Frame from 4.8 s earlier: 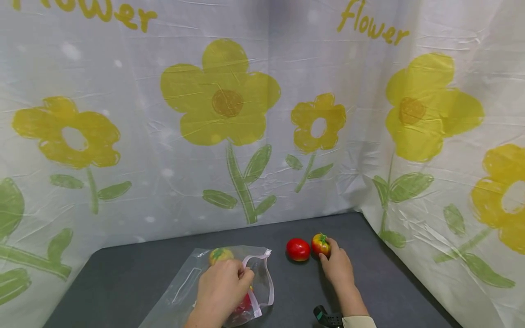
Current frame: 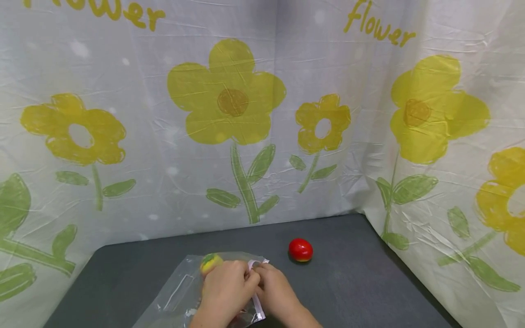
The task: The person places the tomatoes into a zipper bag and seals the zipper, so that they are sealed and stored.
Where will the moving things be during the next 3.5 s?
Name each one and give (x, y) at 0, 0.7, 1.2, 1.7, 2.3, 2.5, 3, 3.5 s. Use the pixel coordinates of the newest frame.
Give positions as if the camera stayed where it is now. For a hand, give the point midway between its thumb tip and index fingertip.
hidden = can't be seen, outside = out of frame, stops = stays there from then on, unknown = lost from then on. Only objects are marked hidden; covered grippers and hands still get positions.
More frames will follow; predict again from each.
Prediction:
red and yellow tomato: (300, 250) (300, 250) (299, 250) (301, 254) (315, 254) (317, 254) (318, 253) (314, 250)
right hand: (244, 280) (278, 257) (293, 251) (293, 252) (306, 254) (309, 252) (312, 250) (310, 246)

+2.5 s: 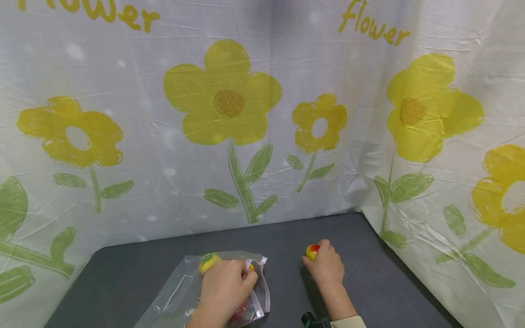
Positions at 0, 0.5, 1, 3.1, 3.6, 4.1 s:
red and yellow tomato: (248, 273) (248, 273) (247, 273) hidden (211, 300) hidden
red and yellow tomato: (238, 312) (238, 311) (237, 311) (203, 288) (199, 280) (203, 279)
right hand: (307, 251) (310, 249) (308, 245) (246, 293) unknown

